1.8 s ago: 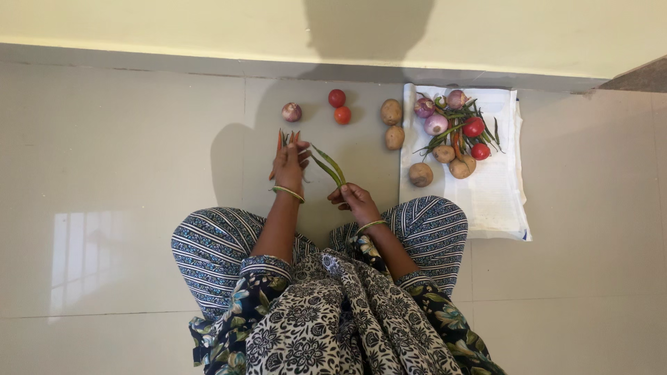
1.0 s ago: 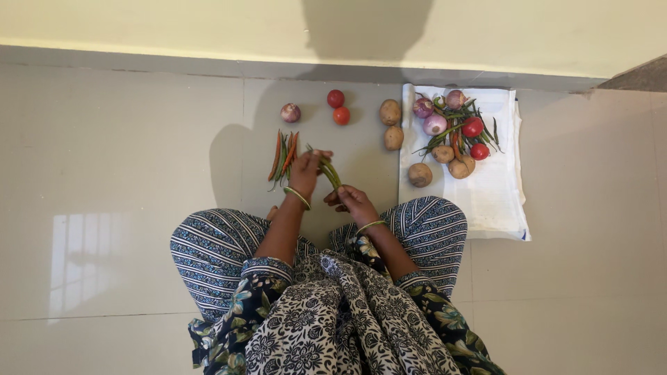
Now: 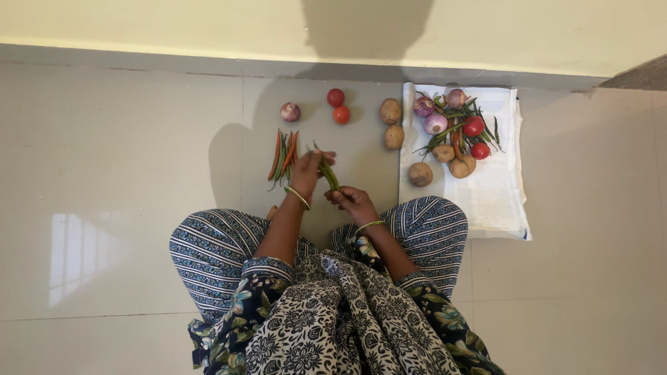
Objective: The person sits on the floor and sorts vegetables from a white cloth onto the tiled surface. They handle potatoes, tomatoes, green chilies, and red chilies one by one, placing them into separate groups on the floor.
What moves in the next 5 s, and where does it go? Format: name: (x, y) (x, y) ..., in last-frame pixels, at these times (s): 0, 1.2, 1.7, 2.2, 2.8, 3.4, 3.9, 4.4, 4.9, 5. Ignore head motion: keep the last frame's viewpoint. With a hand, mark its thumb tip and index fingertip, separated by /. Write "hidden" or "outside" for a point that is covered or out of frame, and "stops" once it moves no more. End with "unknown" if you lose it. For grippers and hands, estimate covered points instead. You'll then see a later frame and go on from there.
pair of green chilies: (327, 172) (326, 175) (340, 159) (335, 168) (342, 160) (281, 148) (287, 151) (292, 150) (289, 145) (289, 145)
left hand: (316, 151)/(328, 159) (310, 149)/(320, 154) (344, 173)/(347, 172) (294, 146)/(304, 145) (349, 177)/(332, 167) (283, 156)/(271, 155) (287, 168)/(273, 158) (302, 155)/(286, 142) (307, 178)/(299, 161) (310, 177)/(304, 161)
right hand: (335, 192)/(328, 195) (335, 194)/(330, 194) (346, 185)/(340, 186) (340, 189)/(334, 189) (342, 190)/(342, 186) (339, 190)/(337, 185) (339, 191)/(336, 187) (378, 166)/(378, 156) (452, 148)/(455, 142) (449, 149)/(452, 144)

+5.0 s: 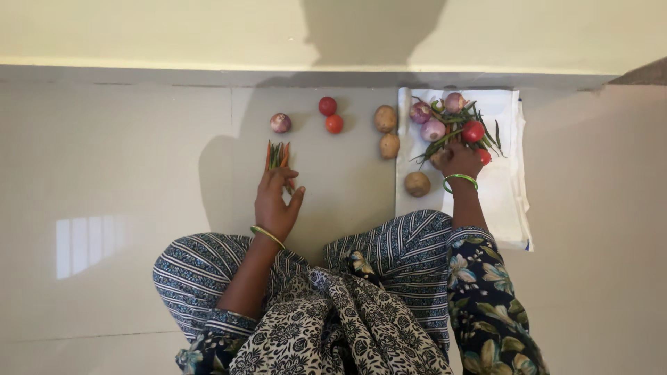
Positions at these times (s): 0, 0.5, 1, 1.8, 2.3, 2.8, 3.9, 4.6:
pair of red chilies: (454, 144) (457, 145) (491, 130) (358, 165) (328, 176) (324, 177) (321, 183) (325, 172)
left hand: (301, 190)/(294, 174) (306, 189)/(299, 175) (307, 189)/(300, 174) (334, 190)/(331, 181) (331, 185)/(326, 175) (332, 183)/(327, 180) (298, 163)/(299, 158) (331, 178)/(340, 179)
right hand: (445, 153)/(447, 148) (447, 154)/(450, 151) (468, 148)/(475, 148) (358, 190)/(364, 175) (338, 203)/(340, 174) (335, 204)/(339, 176) (335, 204)/(330, 207) (338, 201)/(333, 203)

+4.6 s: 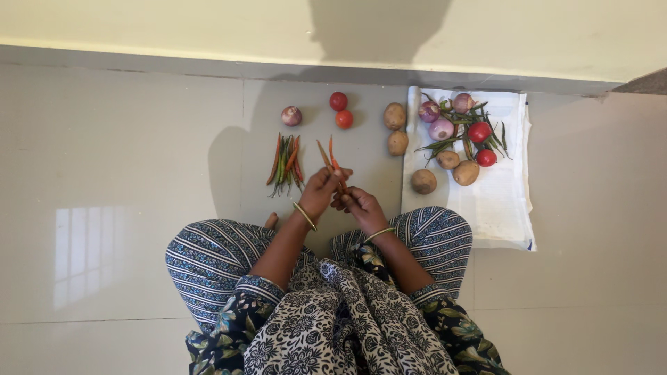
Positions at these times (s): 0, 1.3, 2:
pair of red chilies: (333, 167) (326, 178) (330, 176)
left hand: (338, 173)/(347, 175) (304, 152)/(318, 152) (320, 157)/(331, 164)

